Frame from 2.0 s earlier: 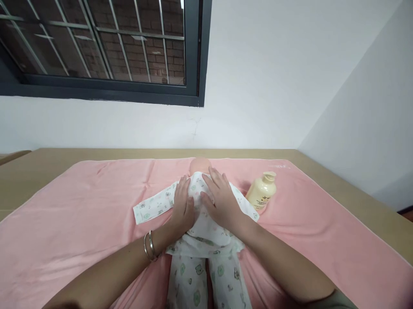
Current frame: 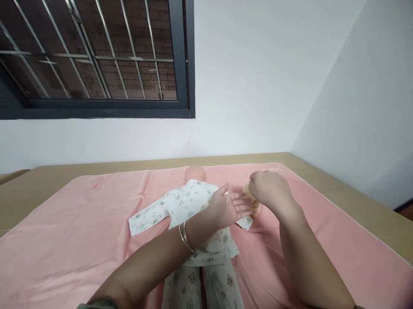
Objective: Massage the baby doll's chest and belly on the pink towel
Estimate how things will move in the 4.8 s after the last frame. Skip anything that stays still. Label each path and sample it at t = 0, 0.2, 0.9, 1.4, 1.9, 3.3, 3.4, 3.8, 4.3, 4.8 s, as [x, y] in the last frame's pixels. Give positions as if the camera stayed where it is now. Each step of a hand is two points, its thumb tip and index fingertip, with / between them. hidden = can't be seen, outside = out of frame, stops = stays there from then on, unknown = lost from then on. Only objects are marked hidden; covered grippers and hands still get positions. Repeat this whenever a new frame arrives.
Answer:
left hand: [228, 183]/[245, 192] [218, 195]/[236, 206] [167, 179]/[198, 176] [165, 181]/[194, 177] [162, 175]/[172, 169] [186, 198]/[182, 185] [188, 197]/[186, 185] [195, 200]/[193, 187] [195, 204]/[194, 191] [193, 203]/[194, 192]
right hand: [259, 185]/[256, 189] [260, 185]/[256, 189] [175, 237]/[174, 201] [166, 257]/[169, 211] [190, 206]/[187, 193] [195, 204]/[188, 194] [195, 203]/[193, 188] [199, 194]/[198, 183] [199, 197]/[200, 184] [200, 196]/[204, 185]

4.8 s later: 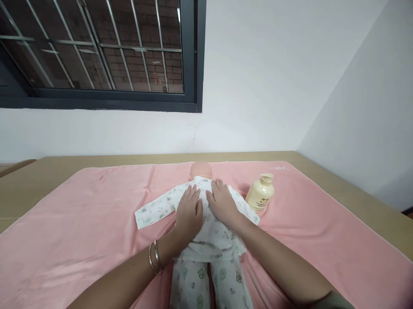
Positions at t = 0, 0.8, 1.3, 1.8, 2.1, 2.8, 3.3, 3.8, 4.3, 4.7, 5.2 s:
left hand: [200, 199]/[201, 188] [198, 199]/[199, 188] [196, 196]/[195, 186] [198, 201]/[199, 191] [203, 206]/[198, 190] [197, 197]/[196, 186] [208, 201]/[195, 184] [201, 204]/[196, 186] [201, 203]/[197, 187] [200, 213]/[206, 199] [200, 217]/[199, 203]
right hand: [207, 192]/[210, 181] [205, 194]/[208, 182] [205, 196]/[208, 183] [207, 197]/[208, 184] [208, 192]/[211, 181] [207, 203]/[207, 190] [211, 199]/[211, 186] [207, 194]/[207, 180] [206, 196]/[208, 182] [213, 191]/[207, 183] [201, 205]/[195, 190]

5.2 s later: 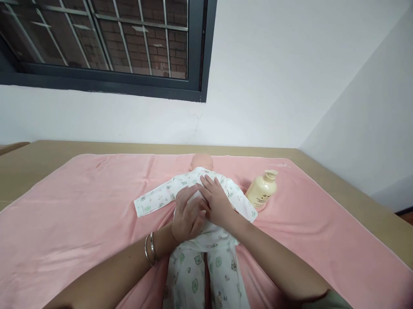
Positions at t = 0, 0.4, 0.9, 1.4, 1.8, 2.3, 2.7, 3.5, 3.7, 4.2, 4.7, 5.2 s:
left hand: [201, 211]/[201, 197] [196, 192]/[194, 179] [201, 196]/[200, 183] [201, 190]/[198, 179] [203, 186]/[197, 174] [199, 179]/[195, 172] [199, 180]/[194, 171] [200, 188]/[195, 178] [198, 182]/[193, 174] [196, 179]/[192, 173] [196, 181]/[194, 174] [185, 180]/[190, 175]
right hand: [201, 198]/[196, 183] [203, 193]/[199, 180] [208, 183]/[210, 174] [210, 179]/[211, 172] [210, 178]/[210, 177] [206, 182]/[211, 173] [205, 186]/[211, 175] [210, 178]/[211, 174] [205, 187]/[207, 180] [206, 191]/[207, 180] [205, 183]/[209, 174] [198, 194]/[195, 179]

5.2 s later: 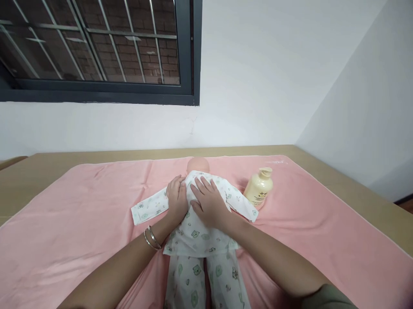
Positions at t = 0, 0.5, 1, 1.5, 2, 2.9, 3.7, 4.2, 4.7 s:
left hand: [182, 183]/[187, 178] [182, 184]/[186, 179] [183, 184]/[186, 180] [213, 173]/[215, 169] [239, 164]/[253, 168] [196, 172]/[222, 172] [211, 190]/[230, 187] [197, 184]/[211, 176] [177, 172]/[187, 159]
right hand: [196, 196]/[192, 181] [194, 201]/[192, 183] [201, 195]/[197, 182] [225, 175]/[218, 168] [258, 173]/[253, 171] [205, 198]/[206, 172] [206, 193]/[204, 170] [200, 202]/[203, 174] [191, 208]/[189, 180]

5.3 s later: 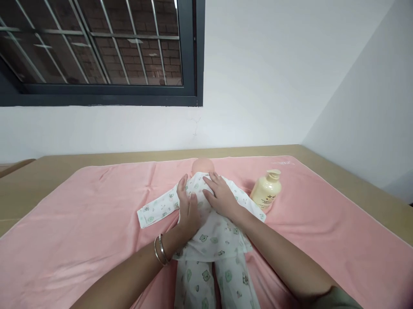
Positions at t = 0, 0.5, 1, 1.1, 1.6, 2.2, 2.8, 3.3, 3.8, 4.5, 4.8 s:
left hand: [192, 193]/[183, 177] [196, 197]/[188, 178] [197, 196]/[190, 178] [196, 196]/[190, 178] [196, 196]/[190, 178] [199, 189]/[196, 178] [200, 193]/[198, 181] [204, 199]/[202, 186] [202, 196]/[200, 183] [197, 189]/[197, 180] [207, 205]/[203, 190]
right hand: [203, 193]/[201, 180] [206, 192]/[203, 180] [204, 196]/[199, 185] [201, 206]/[194, 194] [204, 202]/[196, 194] [206, 200]/[208, 183] [208, 202]/[210, 187] [210, 192]/[211, 180] [210, 190]/[210, 180] [209, 200]/[208, 194] [212, 187]/[213, 179]

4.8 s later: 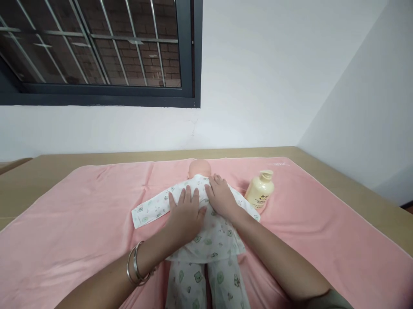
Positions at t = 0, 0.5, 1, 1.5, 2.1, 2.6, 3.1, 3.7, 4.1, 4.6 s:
left hand: [202, 204]/[198, 189] [199, 198]/[196, 185] [197, 192]/[192, 180] unknown
right hand: [207, 186]/[208, 179] [207, 187]/[209, 180] [206, 187]/[207, 177] [206, 186]/[207, 177] [205, 185]/[205, 178] [205, 202]/[203, 188] [200, 205]/[199, 190] [206, 200]/[206, 189] [204, 197]/[205, 183] [199, 191]/[203, 177]

